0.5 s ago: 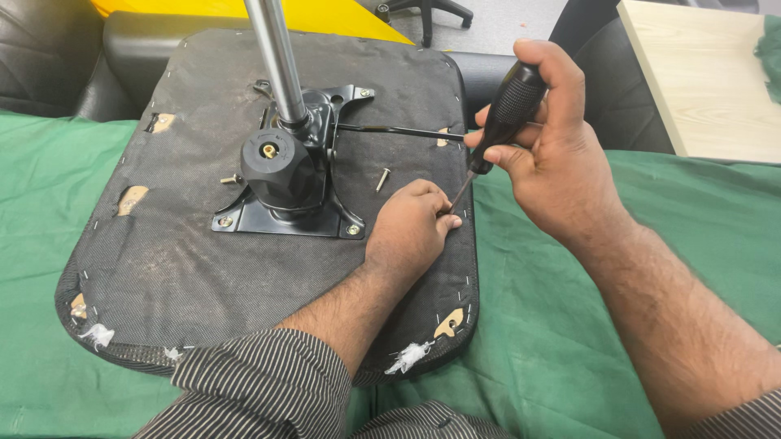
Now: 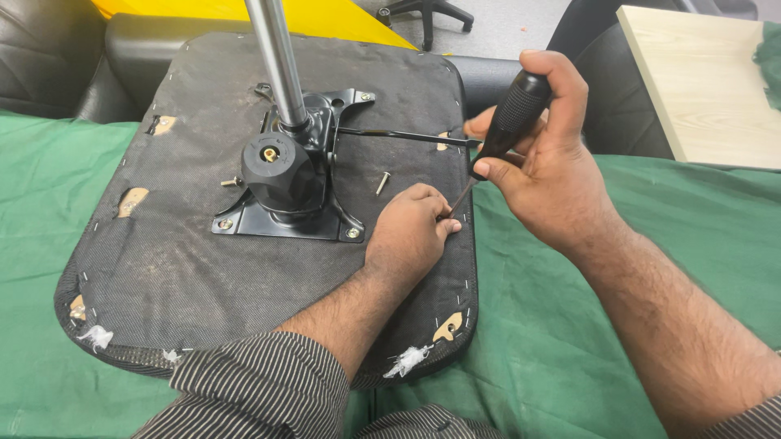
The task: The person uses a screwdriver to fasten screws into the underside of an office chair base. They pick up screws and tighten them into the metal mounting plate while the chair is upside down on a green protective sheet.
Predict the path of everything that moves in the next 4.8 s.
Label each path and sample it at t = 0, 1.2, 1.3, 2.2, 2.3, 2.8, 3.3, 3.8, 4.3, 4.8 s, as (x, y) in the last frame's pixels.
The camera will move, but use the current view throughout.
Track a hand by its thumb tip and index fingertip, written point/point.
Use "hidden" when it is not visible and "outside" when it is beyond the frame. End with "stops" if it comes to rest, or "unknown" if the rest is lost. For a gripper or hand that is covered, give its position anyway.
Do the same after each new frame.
black-handled screwdriver: (502, 132) (490, 164) (490, 158) (491, 150) (487, 154) (485, 161) (545, 181) (634, 294) (639, 333) (633, 338)
silver screw: (383, 183) (383, 183) (383, 183) (383, 183) (383, 183) (383, 183) (413, 222) (448, 267) (461, 316) (464, 327)
left hand: (459, 225)/(446, 220) (457, 225)/(447, 220) (458, 228)/(448, 221) (459, 230)/(446, 225) (459, 230)/(446, 225) (443, 220)/(436, 197) (384, 201)/(385, 181) (438, 275)/(450, 265) (457, 322)/(475, 303) (464, 333)/(469, 324)
right hand: (483, 159)/(529, 62) (498, 75)/(511, 122) (496, 62)/(508, 110) (508, 68)/(520, 121) (506, 69)/(511, 115) (509, 68)/(502, 99) (528, 169)/(594, 127) (678, 289)/(667, 276) (696, 331)/(684, 319) (674, 331)/(675, 313)

